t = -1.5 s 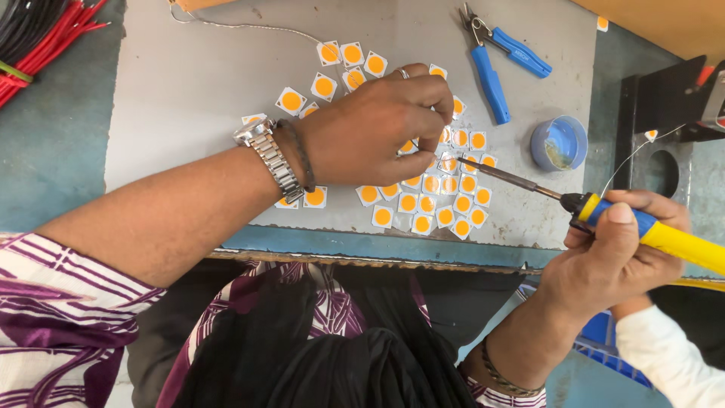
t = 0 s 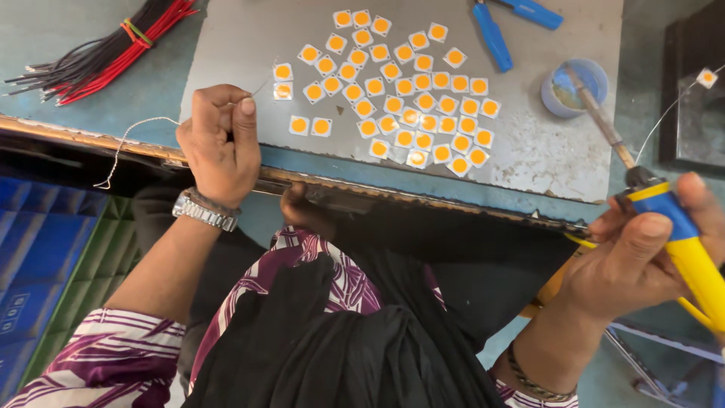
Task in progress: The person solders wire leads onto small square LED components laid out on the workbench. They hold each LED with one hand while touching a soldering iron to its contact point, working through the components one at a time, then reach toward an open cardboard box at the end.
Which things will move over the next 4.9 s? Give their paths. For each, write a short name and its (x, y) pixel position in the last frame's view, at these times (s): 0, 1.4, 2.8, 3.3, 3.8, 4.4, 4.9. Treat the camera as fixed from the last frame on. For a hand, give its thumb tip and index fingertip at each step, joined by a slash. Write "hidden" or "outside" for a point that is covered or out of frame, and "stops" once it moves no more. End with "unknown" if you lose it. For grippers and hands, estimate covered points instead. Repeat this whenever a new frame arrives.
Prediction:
yellow and blue soldering iron: (649, 192) (681, 240) (666, 235) (668, 244) (669, 242) (696, 251) (672, 259)
thin silver solder wire: (164, 119) (330, 33) (339, 50) (348, 29) (351, 33) (356, 28) (357, 54)
left hand: (249, 98)/(240, 103) (429, 153)/(421, 146) (442, 172)/(440, 160) (440, 167)/(435, 158) (444, 168)/(438, 159) (447, 171)/(447, 150) (445, 184)/(438, 173)
right hand: (657, 226)/(680, 194) outside (716, 229)/outside (724, 241)/outside (711, 239)/outside outside (719, 256)/outside

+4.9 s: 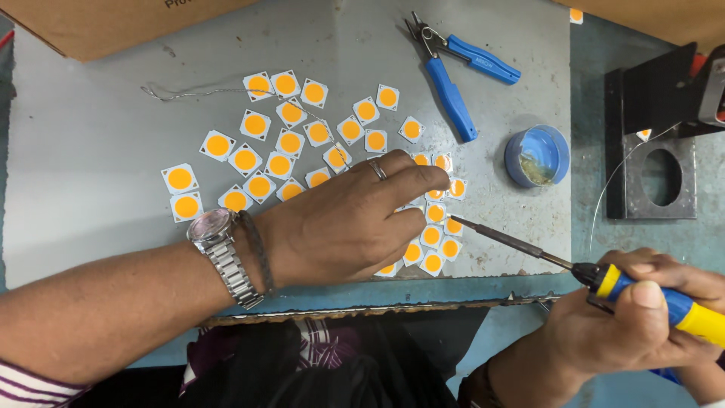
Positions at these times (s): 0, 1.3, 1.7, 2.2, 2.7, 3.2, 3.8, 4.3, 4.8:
yellow and blue soldering iron: (608, 281) (601, 282) (618, 283) (627, 282) (619, 295) (611, 290) (619, 297) (621, 304) (617, 304)
thin silver solder wire: (272, 93) (274, 85) (272, 79) (271, 84) (282, 116) (282, 117) (286, 117) (293, 134) (291, 134)
left hand: (400, 239)/(391, 228) (404, 251)/(402, 233) (405, 241)/(398, 229) (406, 240)/(404, 226) (402, 237)/(410, 229) (407, 240)/(409, 230) (414, 251)/(415, 237) (406, 255)/(401, 247) (405, 255)/(400, 245)
right hand: (650, 284)/(664, 287) (644, 283)/(651, 286) (661, 289)/(663, 289) (670, 290)/(687, 290) (660, 302)/(667, 303) (651, 291)/(658, 295) (661, 305)/(672, 306) stops

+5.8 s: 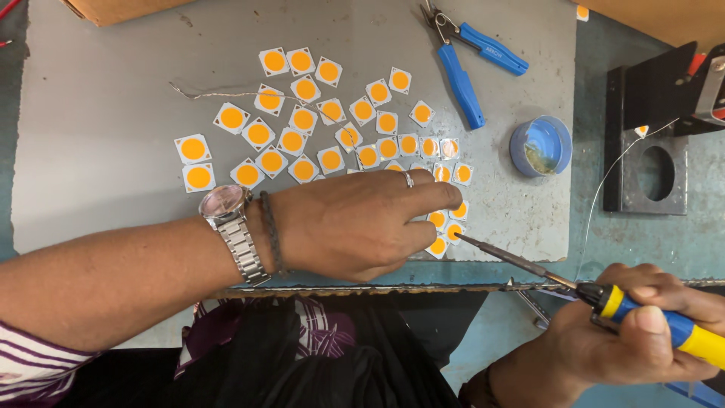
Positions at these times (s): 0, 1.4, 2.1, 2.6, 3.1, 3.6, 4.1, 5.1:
yellow and blue soldering iron: (612, 301) (604, 305) (613, 305) (628, 309) (605, 297) (602, 294) (603, 292) (603, 269)
thin silver solder wire: (294, 99) (306, 109) (306, 109) (297, 97) (292, 103) (292, 103) (297, 105) (290, 86)
left hand: (410, 244)/(403, 235) (404, 249)/(398, 237) (405, 250)/(395, 237) (410, 235)/(406, 223) (413, 235)/(406, 223) (409, 237)/(401, 224) (416, 235)/(397, 226) (412, 214)/(408, 206)
right hand: (657, 303)/(652, 304) (644, 309)/(649, 316) (658, 311)/(654, 308) (674, 310)/(660, 316) (645, 303)/(652, 304) (643, 302)/(664, 307) (639, 297)/(656, 297) (637, 275)/(658, 276)

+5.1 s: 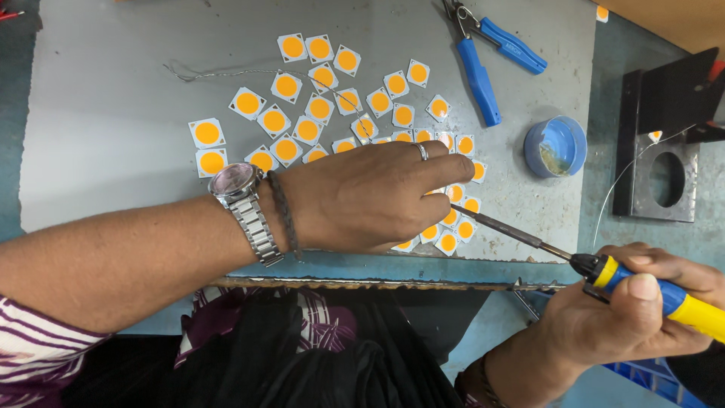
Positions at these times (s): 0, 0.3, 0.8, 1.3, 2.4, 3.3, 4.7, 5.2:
yellow and blue soldering iron: (606, 272) (602, 272) (598, 269) (600, 255) (605, 252) (599, 266) (585, 265) (588, 265)
thin silver solder wire: (301, 75) (301, 77) (299, 78) (287, 77) (290, 64) stops
left hand: (419, 210)/(416, 202) (419, 212)/(408, 207) (420, 212)/(408, 204) (414, 191)/(401, 186) (406, 196)/(393, 190) (401, 197)/(401, 189) (398, 189)/(398, 183) (401, 189)/(409, 179)
right hand: (640, 279)/(660, 281) (642, 277)/(658, 281) (635, 278)/(658, 279) (636, 265)/(653, 265) (640, 258)/(658, 256) (641, 274)/(649, 270) (628, 270)/(635, 262) (632, 273)/(644, 267)

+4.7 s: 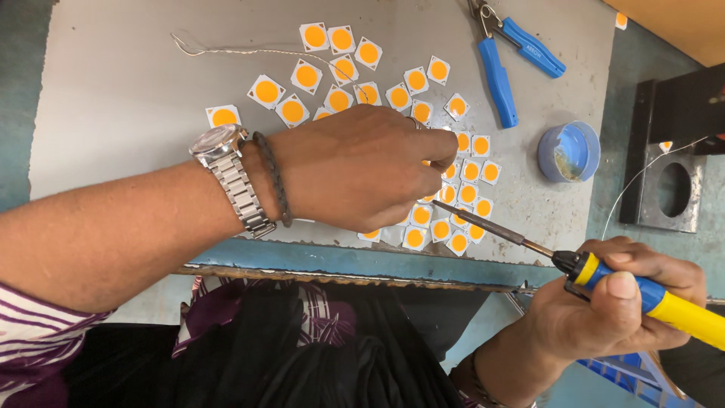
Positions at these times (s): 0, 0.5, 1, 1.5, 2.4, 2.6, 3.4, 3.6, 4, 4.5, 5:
yellow and blue soldering iron: (587, 270) (589, 270) (602, 288) (596, 283) (593, 302) (587, 299) (614, 310) (610, 312) (597, 309) (628, 317) (680, 299)
thin silver solder wire: (308, 54) (308, 55) (317, 84) (319, 85) (321, 94) (321, 91) (321, 93) (334, 109) (333, 110) (288, 96) (206, 100)
left hand: (405, 186)/(405, 180) (410, 186)/(418, 176) (421, 215)/(405, 204) (423, 211)/(417, 202) (415, 224)/(421, 214) (413, 221)/(417, 212) (425, 227)/(425, 211) (429, 233)/(430, 221) (428, 232)/(422, 221) (435, 197)/(434, 180) (466, 108)/(468, 100)
right hand: (630, 276)/(636, 269) (633, 279)/(644, 274) (647, 299)/(659, 296) (637, 295)/(650, 291) (638, 311)/(642, 311) (629, 309)/(641, 308) (662, 323)/(661, 318) (659, 325)/(659, 319) (642, 319)/(644, 321) (679, 334)/(674, 326) (696, 355)/(708, 315)

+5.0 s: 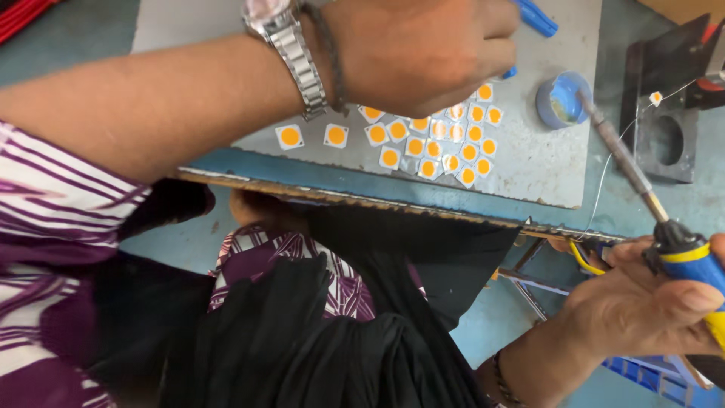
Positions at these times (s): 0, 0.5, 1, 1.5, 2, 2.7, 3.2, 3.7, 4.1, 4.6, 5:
yellow and blue soldering iron: (684, 252) (609, 197) (575, 144) (568, 114) hidden hidden (682, 64) (634, 164) (623, 153) (626, 147) (628, 141)
thin silver solder wire: (253, 58) (152, 48) (274, 95) (474, 151) (380, 101) (236, 25) outside (274, 34) (283, 33) stops
left hand: (474, 68)/(475, 59) (379, 133)/(370, 120) (470, 187)/(461, 174) (428, 137)/(422, 136) (458, 42)/(452, 38) (388, 50)/(375, 40) (369, 39)/(354, 35) (383, 97)/(369, 92) stops
right hand: (701, 298)/(714, 269) (599, 238)/(648, 201) (494, 182)/(562, 175) (484, 162)/(542, 151) (561, 125)/(560, 125) (678, 207)/(638, 210) outside/(667, 187) (694, 176)/(665, 156) (684, 163)/(655, 154) (692, 149)/(645, 144) (685, 144)/(638, 142)

